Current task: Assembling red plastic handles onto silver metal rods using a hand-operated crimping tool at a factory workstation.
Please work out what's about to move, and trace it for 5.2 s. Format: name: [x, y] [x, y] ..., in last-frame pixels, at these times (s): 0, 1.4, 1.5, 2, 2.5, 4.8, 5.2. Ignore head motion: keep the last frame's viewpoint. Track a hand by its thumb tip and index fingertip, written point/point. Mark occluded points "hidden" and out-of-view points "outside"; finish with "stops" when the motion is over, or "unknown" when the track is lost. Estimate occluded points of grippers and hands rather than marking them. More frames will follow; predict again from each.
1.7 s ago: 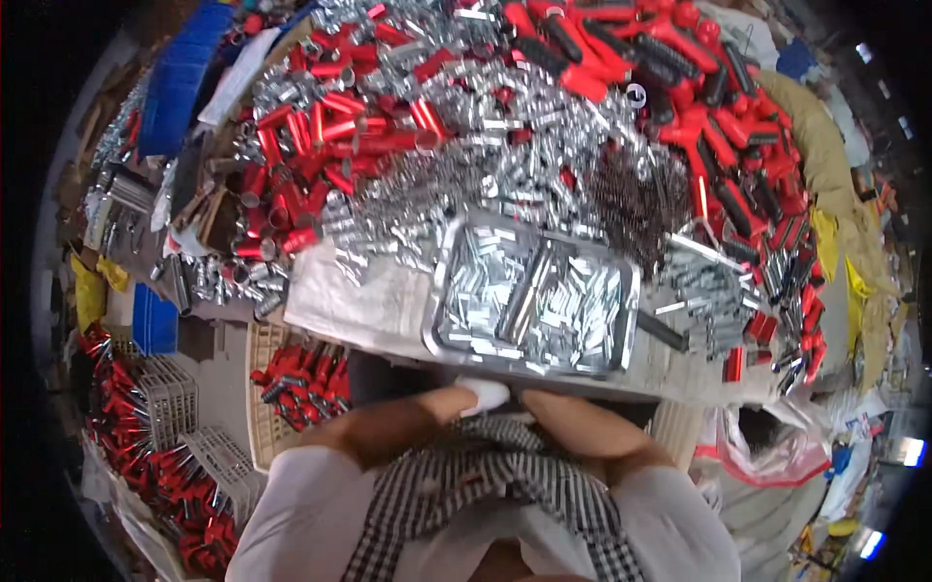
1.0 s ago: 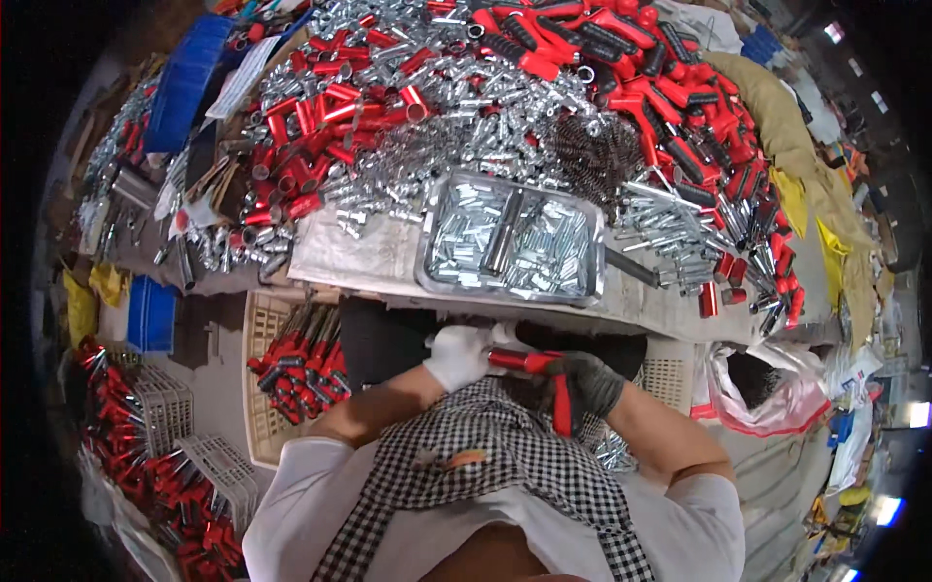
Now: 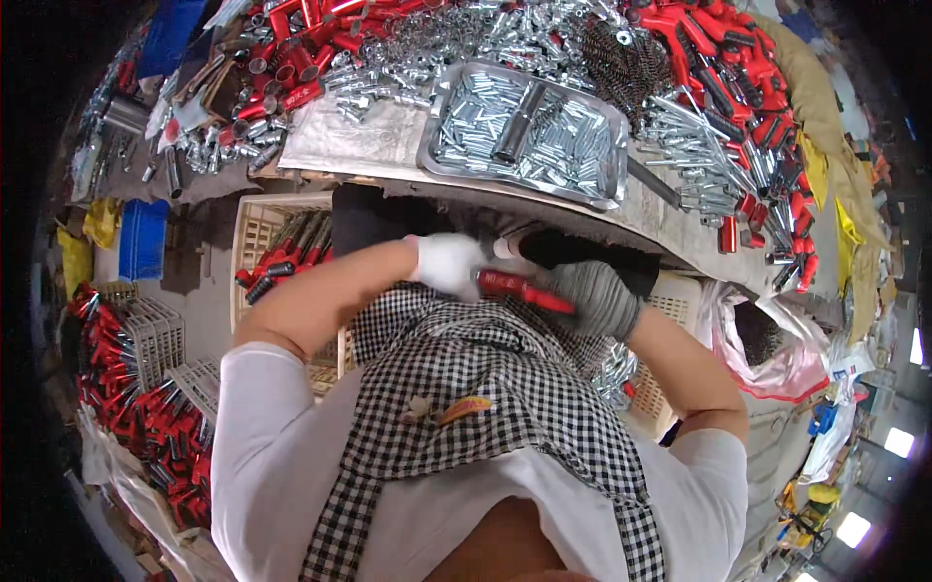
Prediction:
silver metal barrel with red sleeve: [466, 274] [492, 257] [496, 244] [482, 217] [483, 202] [446, 238] [455, 248]
red and black pistol-grip handle: [550, 298] [587, 272] [614, 256] [669, 175] [660, 167] stops
left hand: [469, 296]/[463, 287] [512, 284]/[500, 266] [522, 273]/[505, 253] [513, 237]/[504, 228] [510, 223]/[488, 215] [472, 260]/[461, 250] [479, 260]/[471, 247]
right hand: [545, 297]/[534, 267] [590, 294]/[569, 247] [618, 284]/[599, 228] [655, 193]/[661, 158] [728, 127]/[751, 142] [554, 296]/[543, 262] [561, 304]/[537, 267]

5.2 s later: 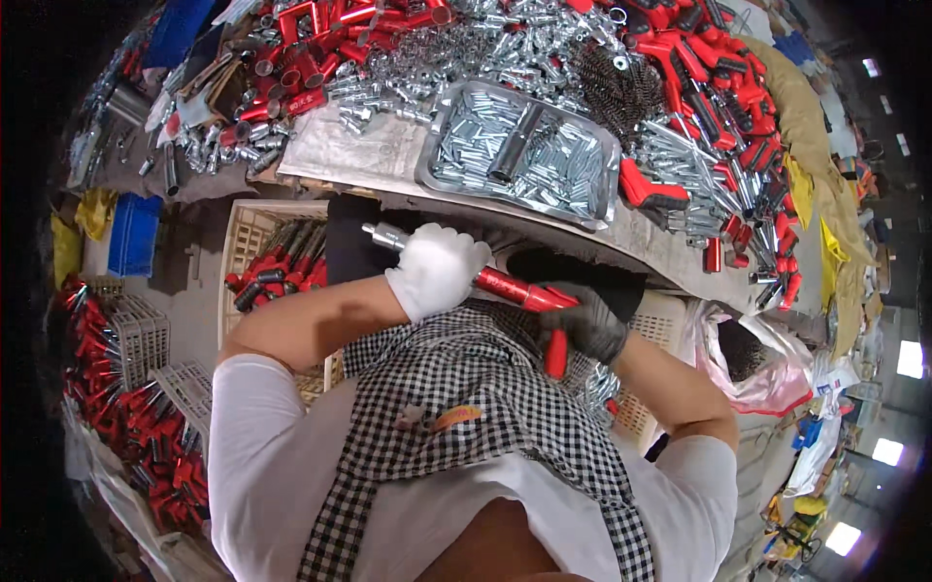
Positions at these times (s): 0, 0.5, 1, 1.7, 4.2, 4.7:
silver metal barrel with red sleeve: [449, 263] [469, 289] [478, 261] [499, 280] hidden hidden
red and black pistol-grip handle: [556, 322] [567, 298] [543, 316] [527, 300] hidden hidden
left hand: [471, 276]/[464, 262] [479, 304]/[475, 288] [495, 271]/[495, 260] [504, 307]/[503, 308] [261, 274]/[259, 275] [238, 274]/[234, 273]
right hand: [550, 321]/[528, 284] [545, 315]/[534, 288] [544, 296]/[516, 290] [513, 291]/[509, 293] [441, 256]/[435, 257] [498, 278]/[491, 253]

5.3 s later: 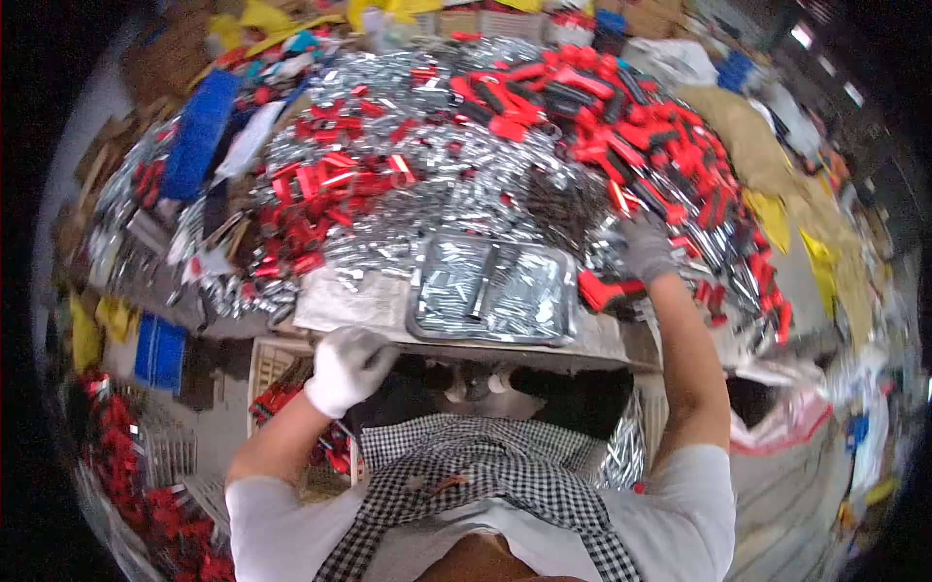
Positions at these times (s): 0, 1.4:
left hand: [394, 346]/[389, 344] [390, 122]/[385, 115]
right hand: [627, 251]/[626, 227] [537, 334]/[516, 341]

